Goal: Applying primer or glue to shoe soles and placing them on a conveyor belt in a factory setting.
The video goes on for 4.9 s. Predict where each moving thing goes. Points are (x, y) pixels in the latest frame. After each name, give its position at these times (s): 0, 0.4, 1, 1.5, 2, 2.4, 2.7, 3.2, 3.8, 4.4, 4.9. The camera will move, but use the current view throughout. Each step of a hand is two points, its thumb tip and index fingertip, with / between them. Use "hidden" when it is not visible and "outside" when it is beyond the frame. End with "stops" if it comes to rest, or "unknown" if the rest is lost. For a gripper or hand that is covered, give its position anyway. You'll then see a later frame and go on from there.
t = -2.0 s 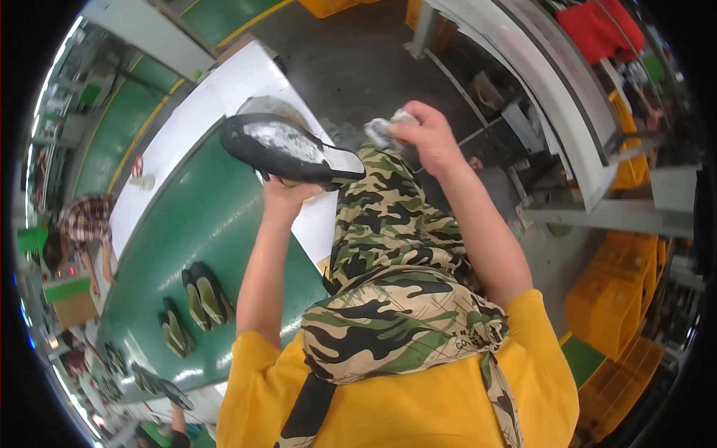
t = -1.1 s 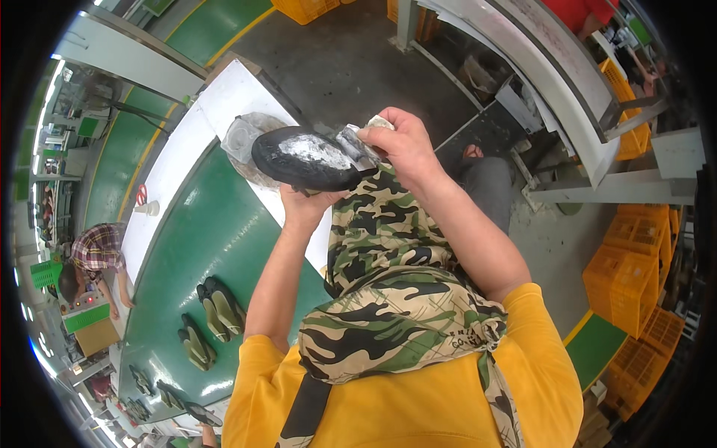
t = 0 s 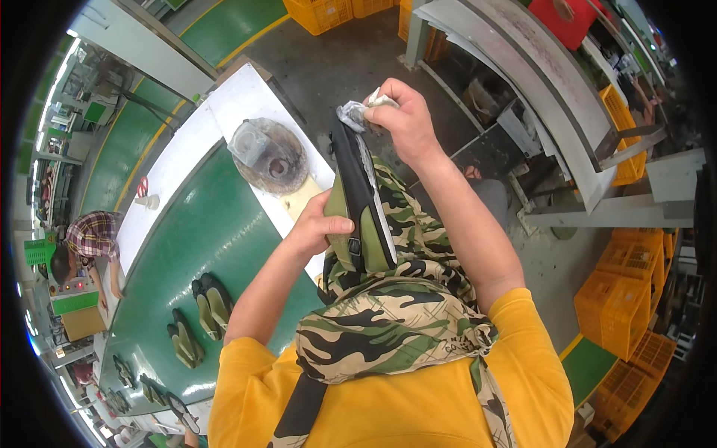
crumpled white-grey applicator cloth: (357, 113) (375, 149) (406, 189) (409, 181) (407, 173) (441, 168) (435, 172) (432, 176) (431, 175) (450, 178) (450, 183)
olive and black shoe: (358, 199) (366, 199) (351, 178) (348, 171) (337, 156) (390, 128) (455, 44) outside outside hidden hidden
olive and black shoe: (218, 300) (218, 300) (218, 300) (218, 300) (218, 300) (218, 300) (218, 300) (218, 300) (218, 300) (218, 300) (239, 281)
left hand: (353, 226)/(363, 190) (351, 202)/(368, 190) (335, 177)/(353, 168) (334, 166)/(349, 158) (327, 163)/(337, 152) (380, 138)/(377, 124) (441, 55)/(431, 40) outside (369, 120)/(373, 101) (276, 293)/(262, 283) (263, 292)/(252, 297)
right hand: (369, 111)/(379, 109) (388, 148)/(395, 147) (414, 182)/(419, 177) (416, 175)/(423, 170) (414, 170)/(418, 166) (447, 165)/(453, 167) (439, 171)/(444, 173) (436, 175)/(440, 178) (438, 174)/(441, 174) (456, 173)/(456, 169) (457, 178)/(455, 174)

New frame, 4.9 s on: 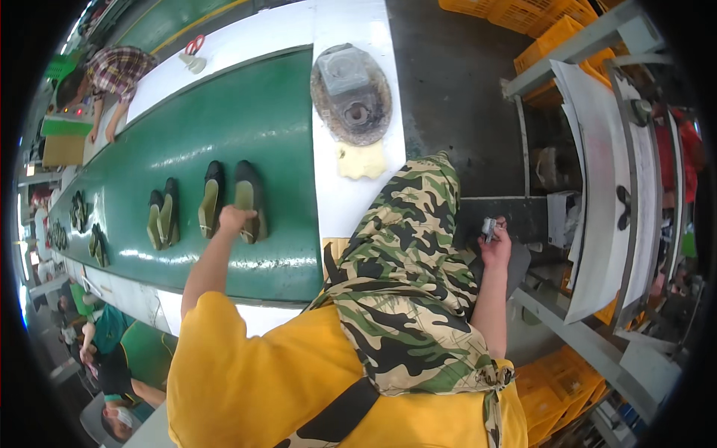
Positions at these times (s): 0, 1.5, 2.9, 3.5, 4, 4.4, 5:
crumpled white-grey applicator cloth: (490, 228) (467, 182) (510, 146) (483, 180) (475, 203) (476, 228) (481, 234)
olive and black shoe: (250, 202) (515, 260) (546, 269) (530, 259) (521, 235) (500, 212) (503, 219)
left hand: (258, 214)/(244, 212) (426, 190)/(440, 168) (432, 237)/(458, 198) (441, 208)/(458, 191) (435, 189)/(452, 180) (422, 172)/(437, 167) (412, 163)/(429, 160)
right hand: (498, 229)/(499, 224) (475, 178)/(481, 182) (521, 152)/(528, 158) (494, 188)/(501, 190) (483, 208)/(491, 210) (485, 229)/(492, 230) (487, 238)/(493, 234)

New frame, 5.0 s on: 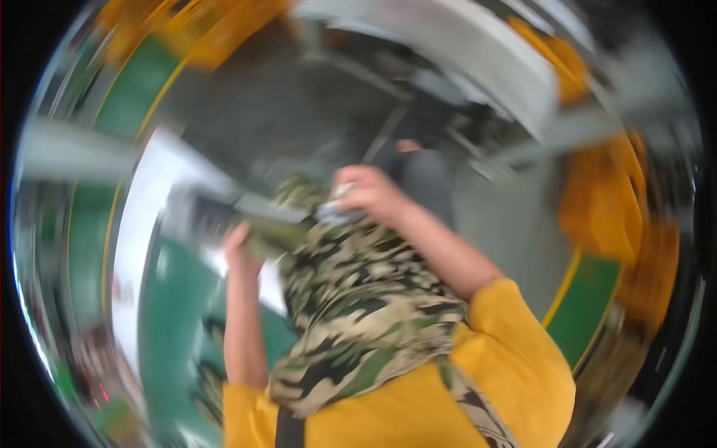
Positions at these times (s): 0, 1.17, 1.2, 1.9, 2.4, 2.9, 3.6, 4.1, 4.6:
crumpled white-grey applicator cloth: (334, 208) (357, 174) (358, 173) (369, 172) (380, 166) (350, 166) (271, 205) (267, 207) (255, 210)
olive and black shoe: (255, 226) hidden outside hidden hidden hidden hidden hidden hidden
olive and black shoe: (212, 346) (212, 346) (212, 346) (212, 346) (226, 330) (223, 331) (197, 281) (225, 275) (221, 269)
right hand: (341, 205)/(342, 196) (364, 171)/(367, 170) (365, 170)/(368, 170) (377, 164)/(379, 164) (385, 158)/(383, 159) (357, 157)/(360, 157) (273, 198)/(280, 193) (268, 201)/(276, 196) (256, 205)/(266, 200)

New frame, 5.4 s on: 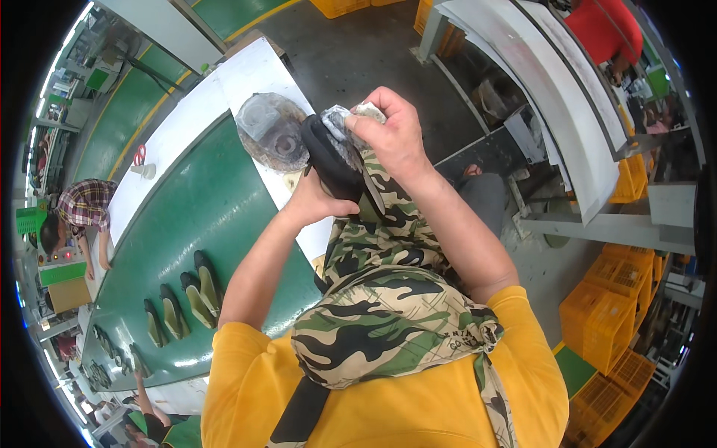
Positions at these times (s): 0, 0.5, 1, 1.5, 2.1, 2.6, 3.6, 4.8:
crumpled white-grey applicator cloth: (342, 120) (341, 117) (354, 156) (366, 176) (388, 165) (397, 174) (472, 168) (446, 170)
olive and black shoe: (339, 166) (347, 187) (340, 182) (330, 172) (327, 165) (340, 157) (422, 123) hidden
left hand: (354, 208)/(346, 162) (345, 212)/(357, 173) (332, 198)/(353, 163) (324, 184)/(339, 158) (313, 172)/(327, 152) (324, 168)/(333, 145) (387, 148)/(382, 120) (553, 23)/outside
right hand: (351, 120)/(361, 121) (354, 119)/(362, 116) (366, 158)/(376, 154) (378, 175)/(381, 170) (397, 163)/(403, 160) (406, 170)/(410, 168) (482, 171)/(483, 172) (451, 171)/(454, 171)

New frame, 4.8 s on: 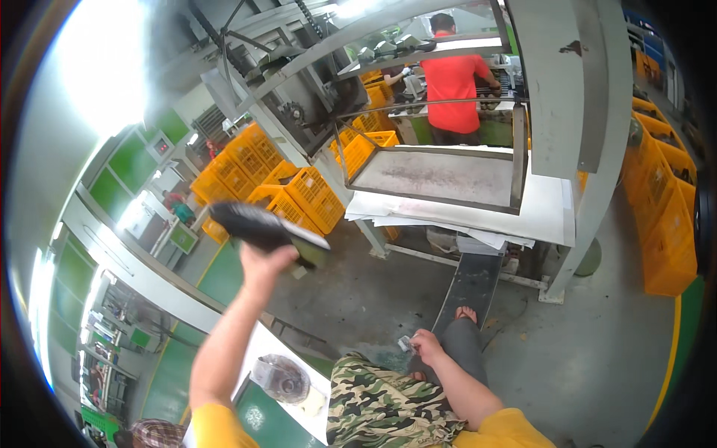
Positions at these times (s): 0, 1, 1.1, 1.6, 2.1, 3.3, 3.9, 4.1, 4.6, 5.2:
crumpled white-grey applicator cloth: (406, 344) (396, 351) (396, 349) (405, 343) (422, 337) (356, 350) (325, 362) (321, 363) (300, 351) (292, 333)
olive and black shoe: outside outside outside outside outside outside (298, 389) (310, 394) (319, 367) (333, 373)
left hand: (291, 251)/(272, 223) (290, 24)/(276, 14) (282, 24)/(270, 17) (269, 350)/(259, 335) outside outside/(302, 445) (311, 396)/(294, 378) (324, 396)/(307, 378) (326, 382)/(311, 369) (323, 393)/(328, 374)
right hand: (410, 341)/(413, 339) (402, 346)/(405, 345) (401, 345)/(405, 344) (411, 339)/(414, 338) (423, 332)/(423, 331) (355, 343)/(361, 342) (324, 358)/(329, 355) (320, 357)/(326, 356) (300, 347)/(306, 345) (297, 332)/(300, 329)

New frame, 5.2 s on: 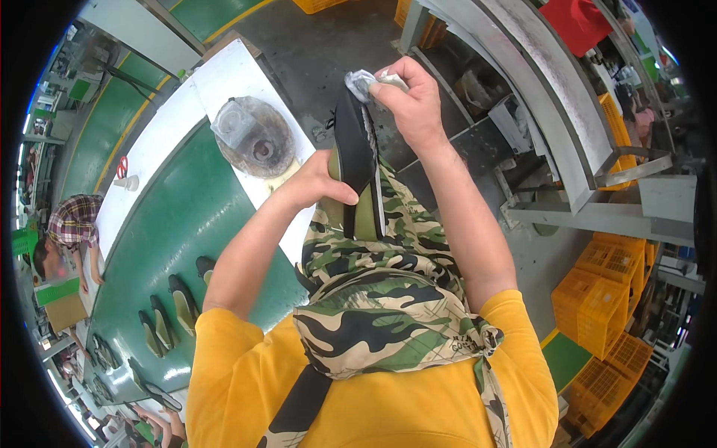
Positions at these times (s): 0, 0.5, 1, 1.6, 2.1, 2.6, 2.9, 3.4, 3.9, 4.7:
crumpled white-grey applicator cloth: (363, 84) (384, 184) (389, 166) (452, 174) (431, 164) (428, 162) (429, 157) (442, 165) (379, 125) (273, 149)
olive and black shoe: (356, 162) (361, 170) (373, 175) (376, 108) (499, 14) (546, 5) (549, 14) hidden hidden hidden
olive and black shoe: (208, 271) (208, 271) (208, 271) (208, 271) (208, 271) (208, 271) (208, 271) (208, 271) (234, 273) (235, 270)
left hand: (354, 198)/(365, 167) (348, 187)/(374, 160) (355, 180)/(379, 158) (356, 117)/(364, 102) outside outside (481, 25)/(482, 5) (293, 254)/(286, 243) (246, 271)/(225, 270) (254, 267)/(237, 272)
right hand: (375, 88)/(383, 87) (397, 176)/(407, 173) (402, 163)/(410, 162) (457, 174)/(460, 173) (435, 164)/(438, 166) (433, 161)/(434, 163) (432, 160)/(433, 162) (448, 163)/(450, 163) (387, 123)/(389, 122) (281, 149)/(280, 147)

